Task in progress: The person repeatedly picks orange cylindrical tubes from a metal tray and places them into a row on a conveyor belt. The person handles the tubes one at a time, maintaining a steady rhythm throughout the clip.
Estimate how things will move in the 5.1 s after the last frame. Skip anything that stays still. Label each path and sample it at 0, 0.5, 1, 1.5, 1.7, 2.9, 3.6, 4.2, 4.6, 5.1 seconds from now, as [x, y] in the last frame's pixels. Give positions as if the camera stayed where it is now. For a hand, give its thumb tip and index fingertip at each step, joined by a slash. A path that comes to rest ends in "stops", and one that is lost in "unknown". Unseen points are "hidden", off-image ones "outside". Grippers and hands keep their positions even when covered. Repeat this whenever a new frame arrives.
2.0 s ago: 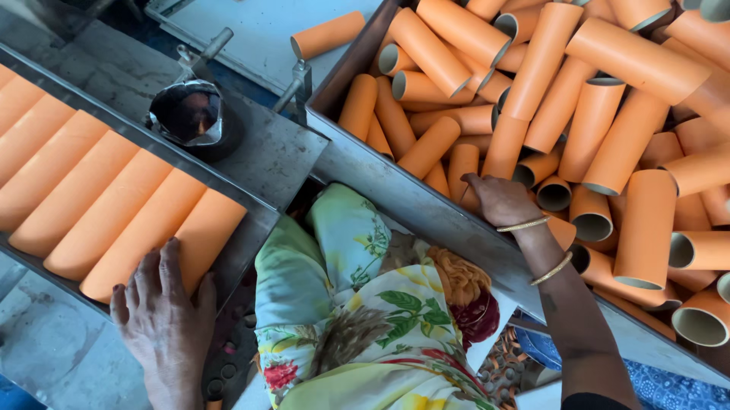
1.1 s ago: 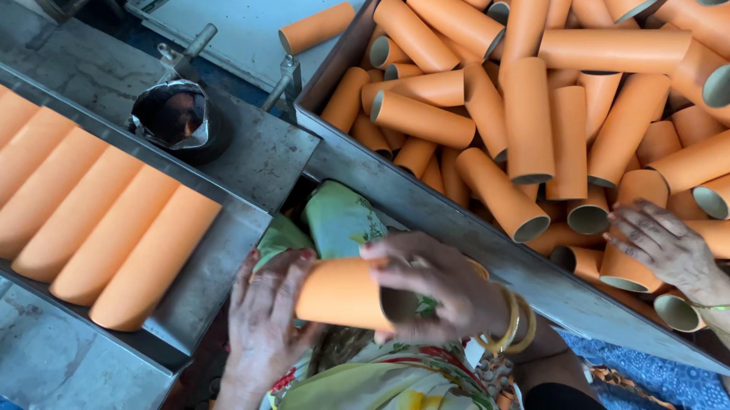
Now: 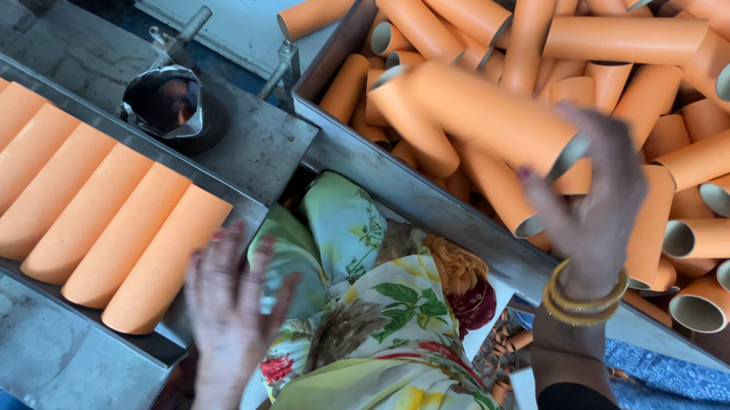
orange cardboard tube: [493, 120] [224, 258] [155, 262] [134, 273] [105, 283] outside stops
orange cardboard tube: hidden [419, 89] [419, 86] [403, 41] [372, 39] [156, 250] [160, 240] [40, 205] stops
orange cardboard tube: hidden [420, 111] [424, 112] [415, 90] [385, 107] [204, 267] [210, 258] [74, 231] stops
orange cardboard tube: hidden hidden hidden hidden hidden hidden [473, 165] [306, 249] [193, 252] [170, 242]
orange cardboard tube: hidden [400, 144] [400, 144] [400, 144] [400, 144] [400, 144] [400, 144] [400, 144] [393, 143] [419, 101]
left hand: [290, 278]/[264, 237] [251, 278]/[209, 218] [206, 261]/[161, 224] [204, 260]/[153, 227] [192, 260]/[136, 229] [231, 290]/[171, 249] [227, 289]/[176, 247] [300, 277]/[286, 227] [207, 287]/[148, 256] [194, 279]/[138, 264]
right hand: [521, 175]/[556, 126] [449, 123]/[458, 80] [460, 94]/[480, 62] [452, 41]/[447, 8] [458, 60]/[459, 23] [416, 110]/[415, 80] [484, 194]/[494, 147] [396, 238]/[375, 202] [447, 169]/[424, 136] [455, 116]/[454, 108]

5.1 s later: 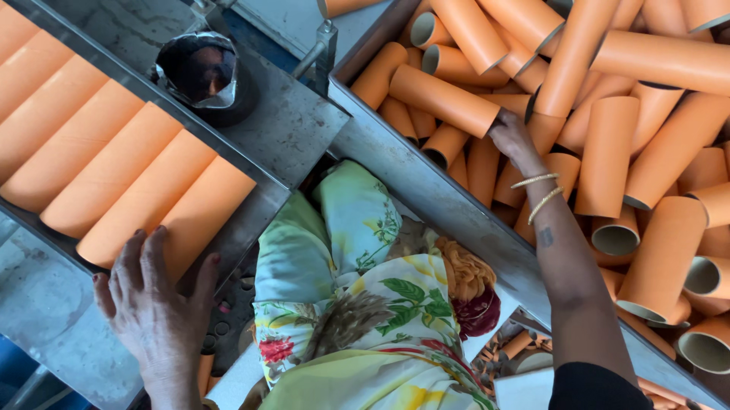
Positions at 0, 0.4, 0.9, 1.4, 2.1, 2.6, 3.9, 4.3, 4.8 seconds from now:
orange cardboard tube: [200, 219] [196, 221] [183, 223] [160, 193] [160, 193] [160, 193] hidden hidden hidden
orange cardboard tube: [445, 100] [436, 101] [464, 71] [302, 244] [209, 218] [191, 197] hidden hidden hidden
orange cardboard tube: [445, 143] [445, 143] [445, 143] [445, 143] [459, 135] [379, 264] [234, 187] stops
orange cardboard tube: hidden hidden hidden hidden hidden hidden [313, 264] [247, 214] [254, 212]
orange cardboard tube: [549, 197] [549, 197] [549, 197] [549, 197] [549, 197] [549, 197] [549, 197] [528, 202] [564, 196]
left hand: [213, 257]/[161, 238] [209, 257]/[159, 238] [213, 265]/[163, 236] [296, 267]/[276, 215] [211, 254]/[168, 223] [346, 276]/[351, 229] [339, 291]/[326, 230] [318, 265]/[293, 211] [321, 258]/[295, 205]
right hand: [481, 119]/[480, 111] [472, 117]/[472, 111] [526, 90]/[513, 65] [400, 182]/[382, 171] [469, 139]/[459, 116] [461, 245]/[426, 232] [410, 254]/[416, 209] [516, 177]/[545, 140] [565, 169]/[568, 146]

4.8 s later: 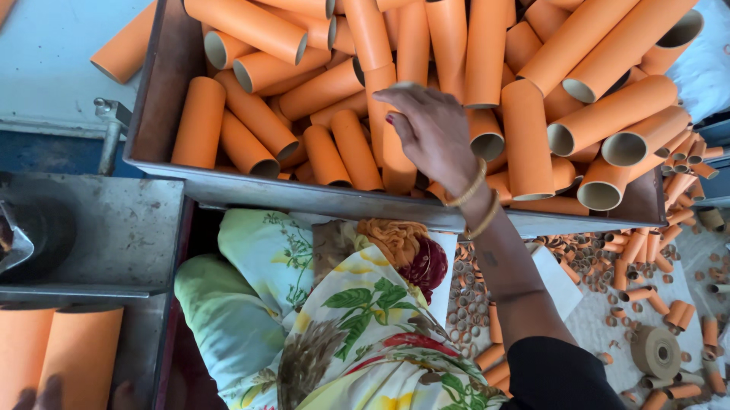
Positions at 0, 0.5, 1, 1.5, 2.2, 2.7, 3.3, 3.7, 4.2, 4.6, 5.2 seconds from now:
orange cardboard tube: [80, 355] [55, 357] hidden hidden hidden hidden hidden hidden hidden hidden hidden
orange cardboard tube: [398, 148] [280, 303] [76, 330] [84, 328] outside stops
orange cardboard tube: [527, 139] [527, 139] [532, 130] [501, 139] [86, 360] [71, 352] outside stops
orange cardboard tube: hidden hidden hidden hidden hidden [486, 131] [268, 299] [50, 359] [62, 360] [55, 365] outside
orange cardboard tube: hidden hidden hidden hidden hidden hidden hidden hidden hidden [445, 42] [383, 68]
left hand: [217, 331]/[145, 306] [284, 332]/[233, 291] [188, 332]/[122, 312] [202, 341]/[145, 322] [177, 358]/[126, 331] [110, 380]/[42, 374] [258, 326]/[218, 282] [96, 397]/[4, 399] [98, 387]/[24, 392] [88, 386]/[14, 397] [198, 345]/[125, 322]
right hand: [393, 116]/[380, 95] [327, 314]/[310, 318] [531, 203]/[520, 152] [509, 185]/[542, 150] [461, 140]/[468, 105] [511, 130]/[498, 117] [325, 238]/[302, 225] [447, 32]/outside [439, 49]/[448, 9] [427, 50]/outside [374, 102]/[398, 38]

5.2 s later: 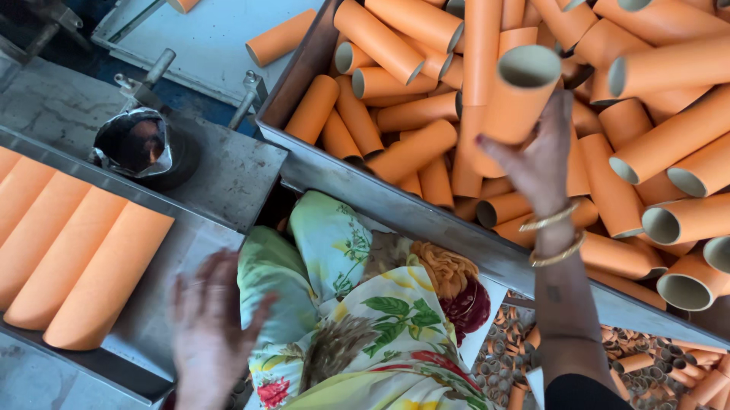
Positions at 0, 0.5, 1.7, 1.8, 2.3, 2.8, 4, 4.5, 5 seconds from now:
orange cardboard tube: [516, 108] [238, 257] [106, 267] stops
orange cardboard tube: hidden hidden [257, 271] [212, 285] [165, 284] [23, 257] stops
orange cardboard tube: hidden hidden [484, 163] [462, 175] [481, 147] [318, 267] [2, 275] stops
orange cardboard tube: hidden hidden [544, 202] [544, 202] [544, 202] [544, 202] [324, 278] [148, 281] [145, 285]
orange cardboard tube: [481, 51] [481, 51] [481, 51] [481, 51] [481, 51] [481, 51] [481, 51] [487, 49] [448, 53]
left hand: [271, 297]/[231, 255] [256, 293]/[198, 242] [271, 304]/[227, 254] [236, 306]/[187, 264] [208, 307]/[161, 278] [308, 303]/[274, 252] [329, 318]/[286, 256] [168, 320]/[112, 302] [210, 308]/[159, 278]
right hand: [481, 139]/[521, 91] [395, 133]/[401, 86] [405, 199]/[406, 164] [471, 157]/[490, 117] [502, 154]/[507, 136] [434, 244]/[421, 224] [358, 308]/[327, 237] [464, 96]/[517, 43] [447, 96]/[472, 39]

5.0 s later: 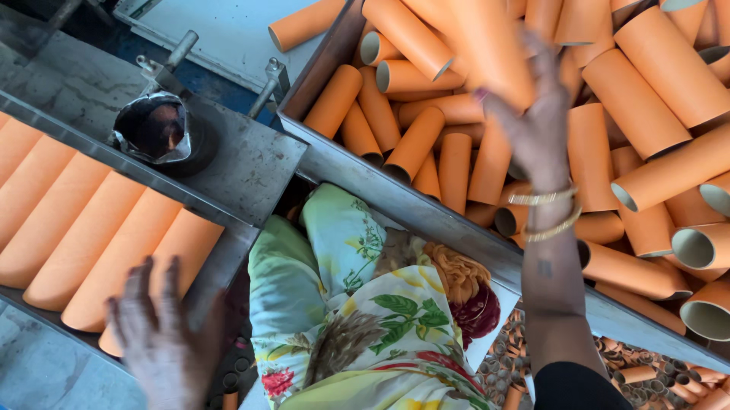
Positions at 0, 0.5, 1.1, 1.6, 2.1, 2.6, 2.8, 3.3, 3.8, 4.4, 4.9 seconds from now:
orange cardboard tube: [171, 273] [25, 254] stops
orange cardboard tube: [493, 51] [253, 273] [175, 252] [31, 226] stops
orange cardboard tube: [492, 159] [492, 159] [484, 163] [331, 282] [178, 263] [166, 270] [89, 251] stops
orange cardboard tube: hidden hidden hidden [458, 150] [482, 135] [470, 111] [398, 164] [204, 263] [174, 263] [120, 272] [120, 272]
orange cardboard tube: hidden hidden [535, 88] [535, 88] [535, 88] [535, 88] [535, 88] [546, 84] [534, 91] [280, 259] [185, 267]
left hand: [223, 293]/[175, 261] [264, 297]/[235, 247] [198, 278]/[153, 249] [328, 307]/[293, 247] [190, 301]/[134, 265] [217, 294]/[176, 265] [294, 295]/[244, 258] [218, 293]/[162, 258] [182, 296]/[131, 265] [276, 299]/[243, 246] [198, 298]/[147, 268]
right hand: [481, 95]/[514, 36] [387, 178]/[383, 150] [472, 131]/[490, 112] [375, 314]/[376, 282] [445, 153]/[453, 122] [459, 121]/[482, 106] [420, 203]/[460, 181] [498, 59]/[522, 8] [527, 91]/[542, 77] [407, 198]/[397, 170] [492, 103]/[507, 95]

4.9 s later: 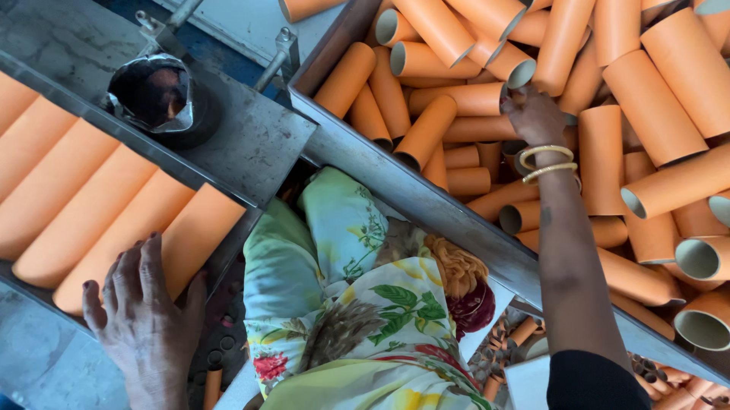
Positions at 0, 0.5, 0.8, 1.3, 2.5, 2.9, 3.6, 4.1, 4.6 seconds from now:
orange cardboard tube: [194, 241] [181, 243] [169, 252] [143, 243] [82, 220] stops
orange cardboard tube: [459, 100] [461, 107] [448, 107] [200, 325] [193, 275] [188, 266] [140, 266] [92, 300] [22, 305]
orange cardboard tube: [479, 129] [481, 131] [481, 122] [386, 140] [165, 248] [153, 244] [96, 224] stops
orange cardboard tube: [433, 27] [433, 27] [433, 27] [433, 27] [433, 27] [434, 18] [440, 12] [324, 112] [211, 260]
orange cardboard tube: [488, 14] [488, 14] [488, 14] [488, 14] [488, 14] outside outside [304, 32] [121, 253]
left hand: [200, 274]/[152, 239] [195, 273]/[137, 244] [179, 282]/[118, 259] [145, 295]/[87, 274] [222, 305]/[159, 268] [215, 300]/[155, 268] [209, 298]/[140, 273] [148, 315]/[83, 297] [169, 352]/[76, 337]
right hand: [505, 104]/[521, 97] [504, 101]/[508, 91] [514, 79]/[515, 76] [430, 163]/[444, 153] [458, 44]/outside [471, 56]/[515, 26] [484, 12]/outside [381, 80]/[381, 60] [221, 196]/[212, 185]

